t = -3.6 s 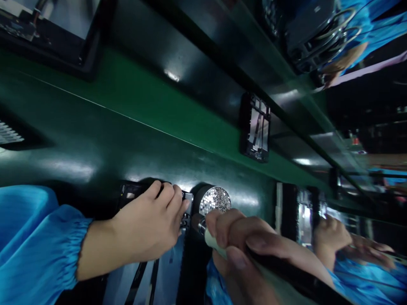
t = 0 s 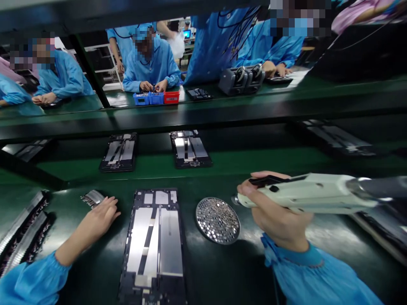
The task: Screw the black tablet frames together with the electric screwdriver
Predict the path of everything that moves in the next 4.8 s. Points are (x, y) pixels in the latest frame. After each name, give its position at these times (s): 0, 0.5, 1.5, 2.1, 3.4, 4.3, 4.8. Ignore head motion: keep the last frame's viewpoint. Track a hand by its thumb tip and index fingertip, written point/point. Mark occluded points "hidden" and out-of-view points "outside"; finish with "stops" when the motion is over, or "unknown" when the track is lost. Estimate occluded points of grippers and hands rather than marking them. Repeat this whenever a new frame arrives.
white electric screwdriver: (305, 194) (305, 194) (256, 199) (243, 194) (204, 198) (208, 200) (238, 192)
left hand: (118, 213)/(116, 211) (167, 189)/(168, 184) (184, 232)/(186, 213) (192, 245)/(191, 219) (192, 240)/(191, 222) (193, 241)/(191, 224) (189, 238)/(193, 223)
right hand: (241, 183)/(252, 176) (241, 187)/(248, 178) (217, 196)/(221, 186) (212, 194)/(215, 186) (193, 206)/(186, 189) (193, 205)/(189, 193) (211, 196)/(210, 185)

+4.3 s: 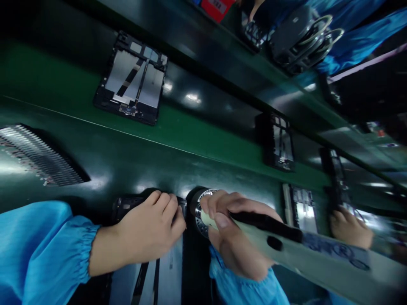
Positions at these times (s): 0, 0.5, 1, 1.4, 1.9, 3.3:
white electric screwdriver: (293, 250) (328, 240) (308, 233) (351, 264) (298, 288) (302, 271)
black tablet frame: (148, 264) (148, 264) (148, 264) (148, 264) (148, 264) (157, 254)
left hand: (178, 229)/(180, 210) (175, 227)/(183, 210) (175, 228)/(184, 207) (167, 228)/(175, 199) (173, 226)/(180, 199) outside/(182, 291)
right hand: (219, 216)/(239, 210) (241, 204)/(263, 198) (234, 203)/(250, 198) (252, 219)/(283, 208) (212, 234)/(229, 225) (213, 223)/(230, 224)

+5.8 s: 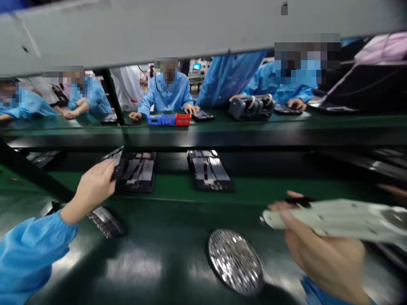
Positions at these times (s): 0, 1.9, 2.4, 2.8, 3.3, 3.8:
white electric screwdriver: (334, 219) (276, 241) (273, 241) (303, 257) (265, 249) (232, 233)
black tablet frame: (111, 163) (177, 291) stops
left hand: (114, 178)/(116, 169) (156, 247)/(162, 242) (193, 242)/(200, 245) (206, 240)/(208, 247) (209, 278)/(208, 252) (211, 283)/(210, 255)
right hand: (277, 210)/(294, 206) (234, 233)/(235, 222) (233, 232)/(233, 220) (252, 242)/(251, 229) (236, 245)/(232, 224) (218, 240)/(211, 218)

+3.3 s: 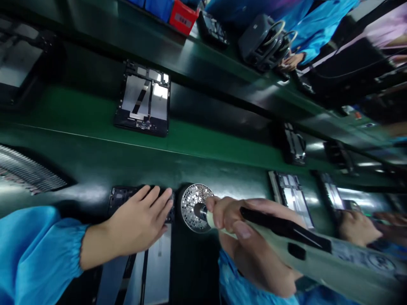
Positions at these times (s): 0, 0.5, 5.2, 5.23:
white electric screwdriver: (312, 254) (245, 215) hidden hidden
black tablet frame: (137, 252) (137, 252) (123, 55) (125, 52)
left hand: (169, 222)/(172, 199) (171, 226)/(173, 202) (100, 115)/(100, 98) (93, 111)/(92, 94)
right hand: (233, 219)/(252, 204) (202, 206)/(210, 186) unknown

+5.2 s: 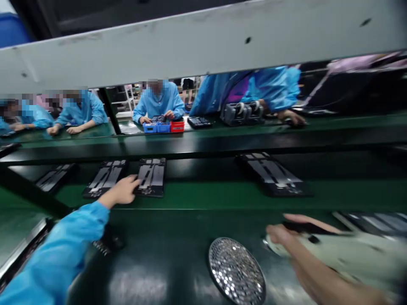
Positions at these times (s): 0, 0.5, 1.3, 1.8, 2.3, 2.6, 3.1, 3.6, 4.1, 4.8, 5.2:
white electric screwdriver: hidden (305, 209) (314, 213) (293, 201) (316, 211) (323, 216) (323, 221) (293, 255) (264, 251) (226, 239) (226, 242)
black tablet frame: (105, 178) (119, 206) outside outside stops

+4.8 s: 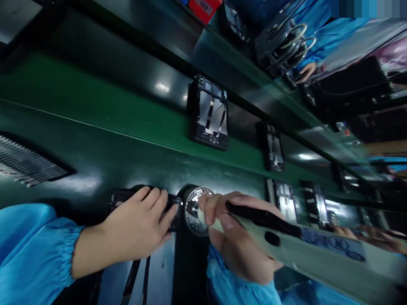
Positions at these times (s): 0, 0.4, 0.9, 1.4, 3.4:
white electric screwdriver: (299, 247) (280, 241) (283, 238) (304, 216) (281, 284)
left hand: (174, 230)/(176, 205) (175, 231)/(176, 205) (174, 231)/(176, 206) (171, 228)/(173, 206) (173, 230)/(170, 211)
right hand: (218, 211)/(236, 203) (213, 213)/(228, 203) (224, 214)/(241, 203) (235, 192)/(248, 184) (220, 244)/(242, 237)

